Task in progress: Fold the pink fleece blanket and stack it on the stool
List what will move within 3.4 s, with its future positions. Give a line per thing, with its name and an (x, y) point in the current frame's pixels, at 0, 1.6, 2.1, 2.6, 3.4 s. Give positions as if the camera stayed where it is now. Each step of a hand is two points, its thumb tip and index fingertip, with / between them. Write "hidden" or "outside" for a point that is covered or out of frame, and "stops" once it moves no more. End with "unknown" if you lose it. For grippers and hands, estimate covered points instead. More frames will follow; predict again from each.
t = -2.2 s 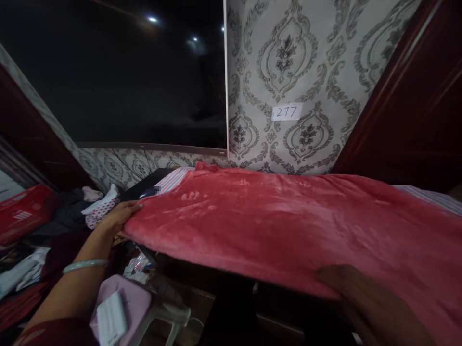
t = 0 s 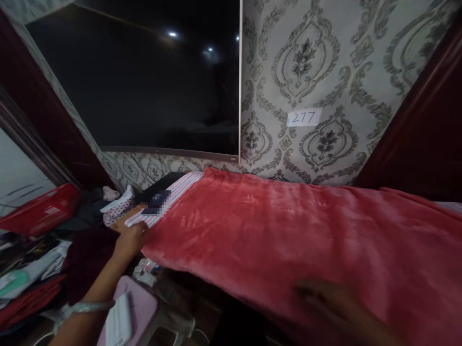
pink fleece blanket: (318, 245) (322, 250) (321, 256) (304, 249) (305, 242)
left hand: (152, 229)/(150, 233) (207, 173)/(208, 171) (202, 173)/(201, 171) (191, 180)/(189, 181) (175, 200)/(175, 200)

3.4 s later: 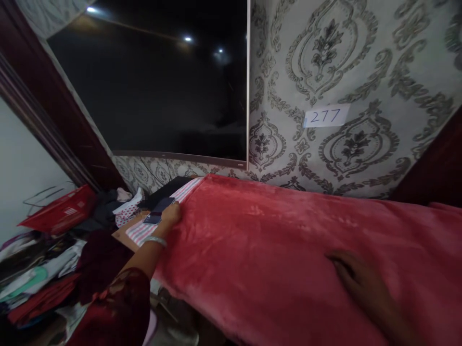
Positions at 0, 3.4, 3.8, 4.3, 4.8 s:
pink fleece blanket: (325, 259) (304, 234) (315, 227) stops
left hand: (177, 209)/(178, 208) (310, 242)/(309, 223) (307, 241)/(307, 222) (315, 243)/(310, 224) (450, 271)/(435, 244)

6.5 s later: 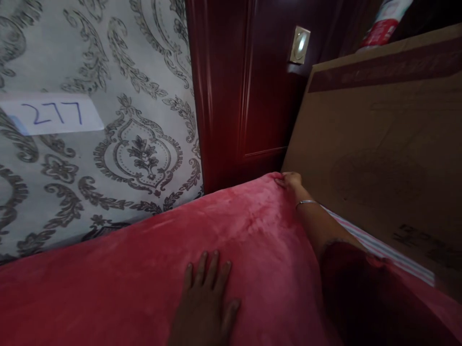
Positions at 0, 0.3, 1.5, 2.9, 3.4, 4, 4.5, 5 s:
pink fleece blanket: hidden hidden (168, 284) (185, 276) (185, 281) (185, 284) (180, 282) (175, 280)
left hand: (237, 298)/(229, 264) (237, 298)/(230, 264) (234, 294)/(228, 261) (236, 285)/(228, 251) (236, 284)/(229, 252) (238, 285)/(230, 251) (237, 285)/(230, 252) (238, 293)/(236, 258)

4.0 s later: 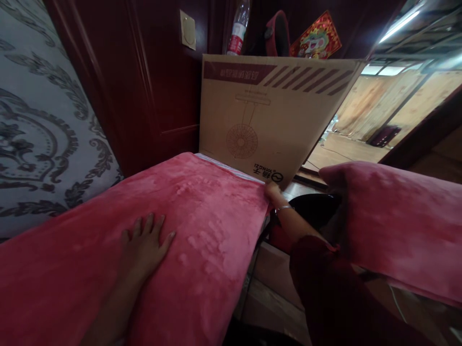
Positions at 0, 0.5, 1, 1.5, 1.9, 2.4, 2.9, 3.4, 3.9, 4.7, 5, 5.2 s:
pink fleece blanket: (123, 264) (101, 323) outside stops
left hand: (170, 232)/(160, 217) (169, 233)/(161, 217) (170, 236)/(166, 218) (172, 242)/(167, 222) (173, 246)/(171, 223) (174, 249)/(176, 224) (179, 249)/(178, 226) (152, 297)/(149, 263) unknown

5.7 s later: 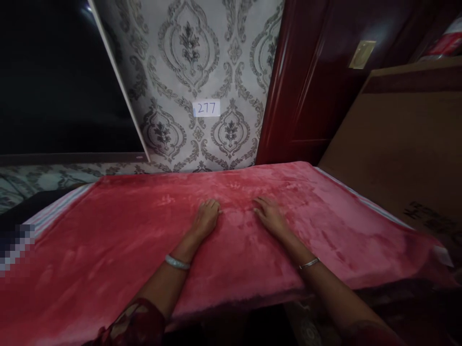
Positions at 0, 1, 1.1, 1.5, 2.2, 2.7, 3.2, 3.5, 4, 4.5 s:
left hand: (220, 210)/(219, 212) (199, 218)/(202, 220) (162, 221)/(167, 224) (116, 235)/(127, 233) (106, 227)/(108, 232) (104, 221)/(107, 224) (114, 230)/(117, 225) (113, 227)/(114, 231) (109, 224)/(109, 228) (115, 226)/(114, 229)
right hand: (254, 207)/(250, 200) (227, 216)/(227, 219) (227, 216)/(227, 219) (227, 216)/(227, 219) (227, 216)/(226, 219) (228, 212)/(228, 217) (228, 213)/(228, 216) (228, 214)/(226, 217) (221, 216)/(221, 215) (215, 216)/(216, 219)

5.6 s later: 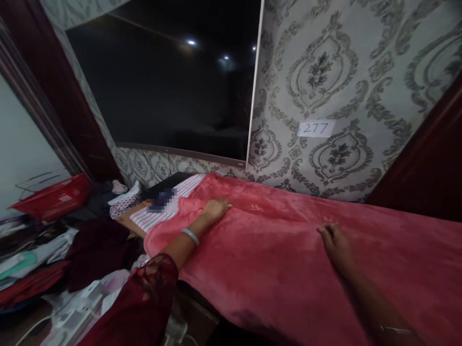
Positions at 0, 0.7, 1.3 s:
left hand: (231, 204)/(226, 207) (204, 203)/(206, 203) (186, 196)/(188, 193)
right hand: (319, 227)/(321, 231) (318, 237)/(318, 242) (316, 238)/(317, 243)

